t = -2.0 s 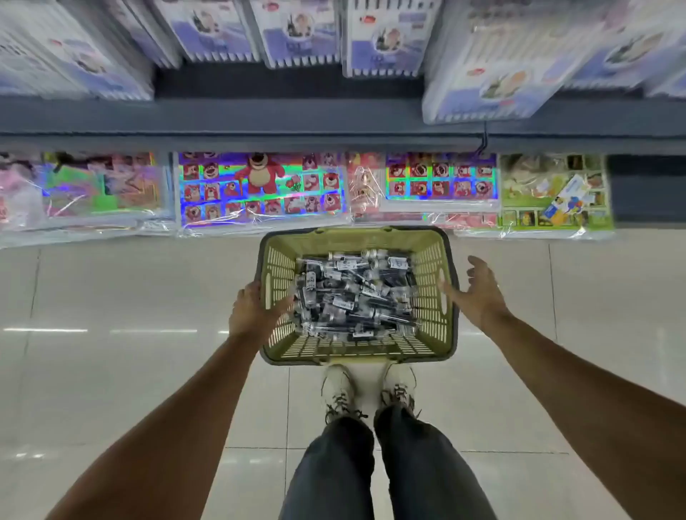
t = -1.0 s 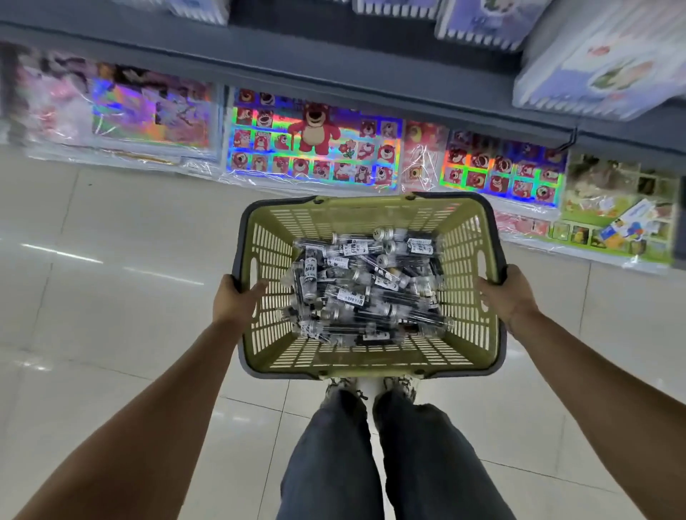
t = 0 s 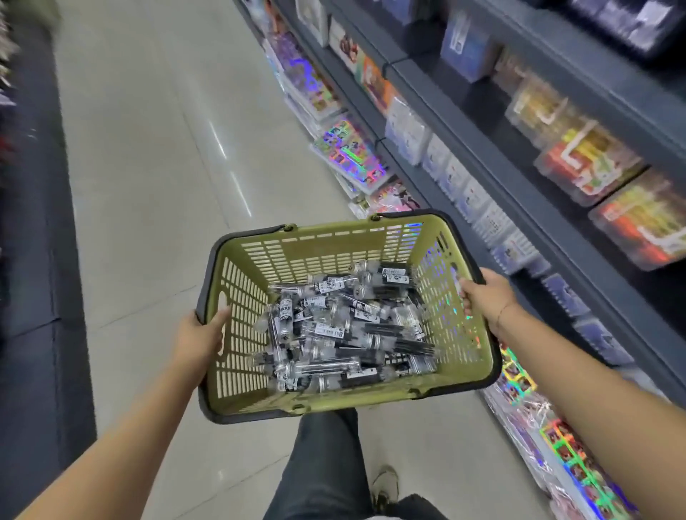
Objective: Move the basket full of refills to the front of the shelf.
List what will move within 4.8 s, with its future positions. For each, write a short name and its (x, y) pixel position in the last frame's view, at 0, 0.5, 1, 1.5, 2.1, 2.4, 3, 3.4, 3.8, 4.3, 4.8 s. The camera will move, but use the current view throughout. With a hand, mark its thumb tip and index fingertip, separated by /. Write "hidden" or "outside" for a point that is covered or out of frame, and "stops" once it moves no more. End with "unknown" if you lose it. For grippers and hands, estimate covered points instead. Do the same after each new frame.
olive green shopping basket: (349, 316) (265, 149) (222, 50) outside outside outside outside outside outside outside outside
left hand: (228, 304)/(223, 314) (161, 151)/(162, 166) (144, 56)/(146, 73) outside/(112, 5) outside outside outside outside outside outside outside
right hand: (460, 282)/(461, 283) (353, 116)/(350, 114) (291, 24)/(286, 17) outside outside outside outside outside outside outside outside

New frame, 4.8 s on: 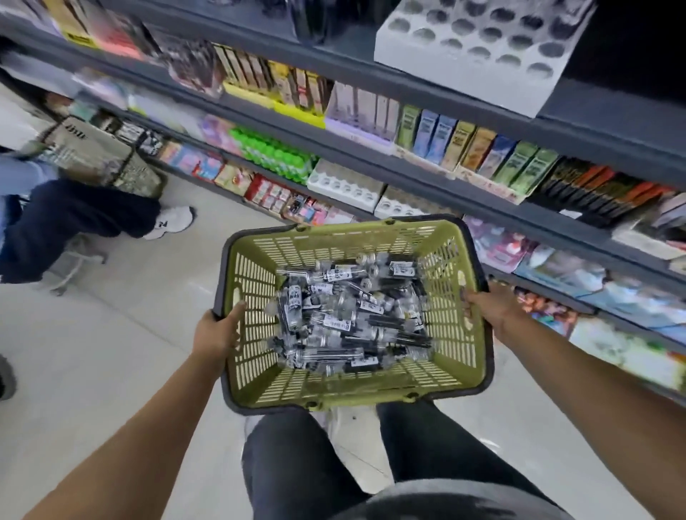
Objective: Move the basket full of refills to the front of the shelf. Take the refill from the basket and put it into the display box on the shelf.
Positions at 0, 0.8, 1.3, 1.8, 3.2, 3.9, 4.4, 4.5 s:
olive green shopping basket: (354, 314) (328, 279) (342, 292) stops
clear refill tube with silver cap: hidden hidden hidden hidden hidden (353, 304) (347, 283) (346, 282)
clear refill tube with silver cap: hidden hidden hidden hidden hidden (335, 279) (343, 256) (343, 255)
clear refill tube with silver cap: hidden hidden hidden hidden hidden (329, 266) (331, 250) (331, 250)
left hand: (242, 299)/(236, 314) (266, 239)/(260, 250) (294, 261)/(289, 268) (303, 248)/(300, 257) (335, 311)/(340, 292) (337, 270)/(335, 271) (339, 250)/(341, 252) (340, 249)/(342, 250)
right hand: (465, 300)/(462, 303) (405, 300)/(408, 301) (403, 313)/(405, 310) (406, 308)/(410, 308) (351, 314)/(374, 298) (345, 285)/(363, 283) (341, 273)/(353, 271) (342, 271)/(354, 268)

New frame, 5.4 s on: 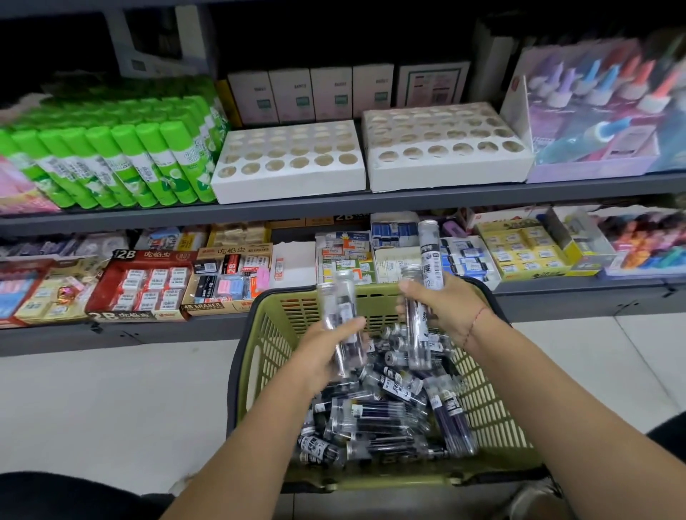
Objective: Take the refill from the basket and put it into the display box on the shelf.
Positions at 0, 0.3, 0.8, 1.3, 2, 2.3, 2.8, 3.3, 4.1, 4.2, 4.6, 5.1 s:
clear refill tube with silver cap: (431, 263) (402, 271) (329, 178) (242, 94) (223, 85) (230, 101) (210, 91) stops
clear refill tube with silver cap: (416, 319) (387, 326) (299, 253) (221, 201) (232, 195) (230, 195) (228, 198) (266, 85) (252, 99) (252, 100) (229, 87) (229, 87)
clear refill tube with silver cap: (349, 319) (367, 310) (283, 261) (217, 211) (228, 209) (227, 208) (211, 191) (215, 188) (229, 186) (228, 184) (227, 182) (289, 83)
clear refill tube with silver cap: (333, 330) (348, 324) (265, 262) (194, 213) (206, 212) (205, 212) (198, 211) (203, 209) (209, 208) (207, 206) (206, 206) (213, 202)
left hand: (370, 327)/(365, 326) (386, 311)/(378, 311) (314, 241)/(306, 249) (237, 193)/(232, 199) (241, 180)/(250, 194) (239, 180)/(248, 192) (234, 177)/(235, 184) (227, 184)/(228, 187) (236, 180)/(234, 187) (235, 178)/(233, 184) (232, 179)/(232, 183) (214, 167)/(228, 187)
right hand: (391, 280)/(403, 275) (374, 276)/(389, 279) (327, 184)/(320, 189) (232, 100)/(248, 55) (218, 83)/(223, 39) (231, 100)/(220, 69) (195, 112)/(202, 110) (256, 61)/(273, 41) (246, 91)/(243, 64) (246, 96)/(242, 70) (216, 110)/(219, 95) (294, 59)/(293, 48)

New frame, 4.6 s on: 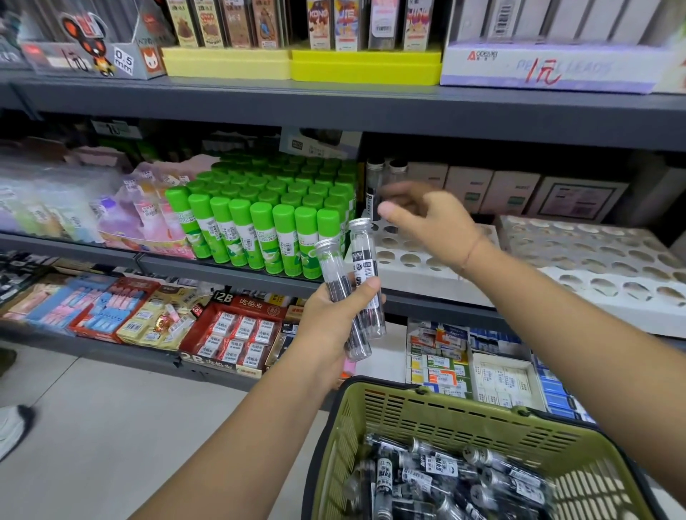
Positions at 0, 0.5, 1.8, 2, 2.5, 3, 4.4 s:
clear refill tube with silver cap: (367, 277) (443, 187) (417, 196) stops
clear refill tube with silver cap: (343, 299) (349, 295) (396, 284) (446, 219) (446, 188) (439, 199) hidden
left hand: (379, 281)/(370, 278) (361, 262)/(365, 281) (404, 276)/(398, 263) (403, 285)/(383, 247) (401, 302)/(381, 257) (403, 317)/(387, 260) (359, 466)/(324, 419)
right hand: (378, 210)/(379, 193) (457, 168)/(462, 160) (397, 259)/(388, 244) (453, 187)/(458, 179) (442, 165)/(451, 145) (433, 191)/(434, 169) outside

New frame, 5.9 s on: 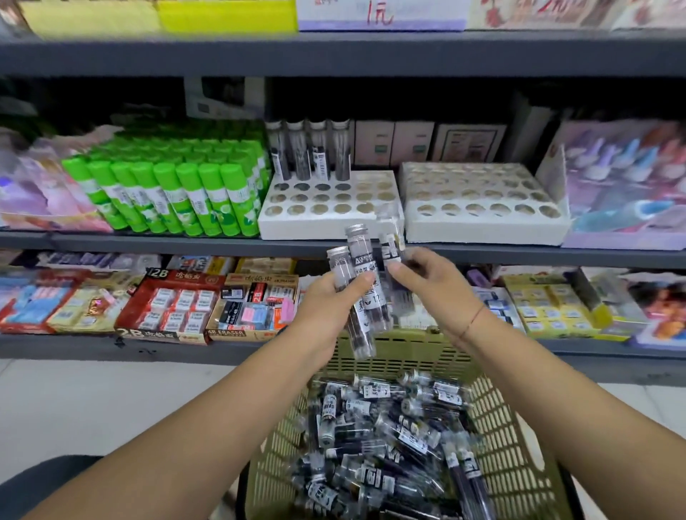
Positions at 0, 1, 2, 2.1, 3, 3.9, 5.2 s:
clear refill tube with silver cap: (394, 268) (424, 134) (418, 131) stops
clear refill tube with silver cap: (368, 277) (354, 247) (365, 219) (368, 203) (366, 136) (362, 146) (362, 146)
clear refill tube with silver cap: (352, 303) (342, 264) (338, 250) (331, 246) (327, 237) (331, 233) (386, 148)
left hand: (373, 272)/(376, 270) (358, 241)/(361, 240) (359, 225)/(355, 219) (345, 221)/(346, 217) (343, 232)/(341, 227) (348, 225)/(346, 221) (334, 243)/(311, 205)
right hand: (386, 264)/(387, 267) (418, 139)/(428, 93) (361, 206)/(352, 177) (365, 200)/(355, 167) (363, 119)/(367, 96) (327, 209)/(317, 189) (384, 135)/(387, 121)

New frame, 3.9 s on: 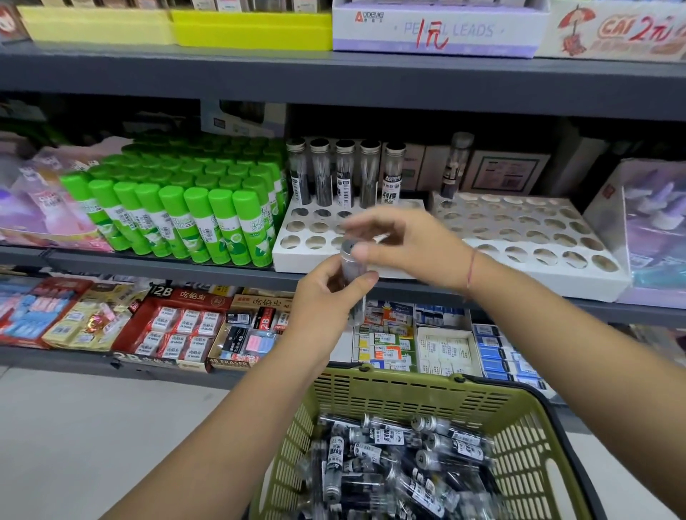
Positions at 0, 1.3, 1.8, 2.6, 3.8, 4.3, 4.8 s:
clear refill tube with silver cap: (354, 281) (416, 177) (418, 183) stops
bunch of clear refill tubes: hidden hidden hidden hidden (378, 487) (314, 427) (306, 425)
left hand: (374, 271)/(371, 266) (354, 286)/(330, 239) (335, 348)/(310, 304) (292, 437)/(267, 395) outside/(363, 457) (330, 424)/(323, 427) (328, 437)/(320, 430)
right hand: (351, 254)/(341, 228) (416, 163)/(420, 148) (411, 232)/(419, 207) (316, 458)/(344, 458) (363, 441)/(357, 483) (340, 519)/(339, 455) outside/(351, 488)

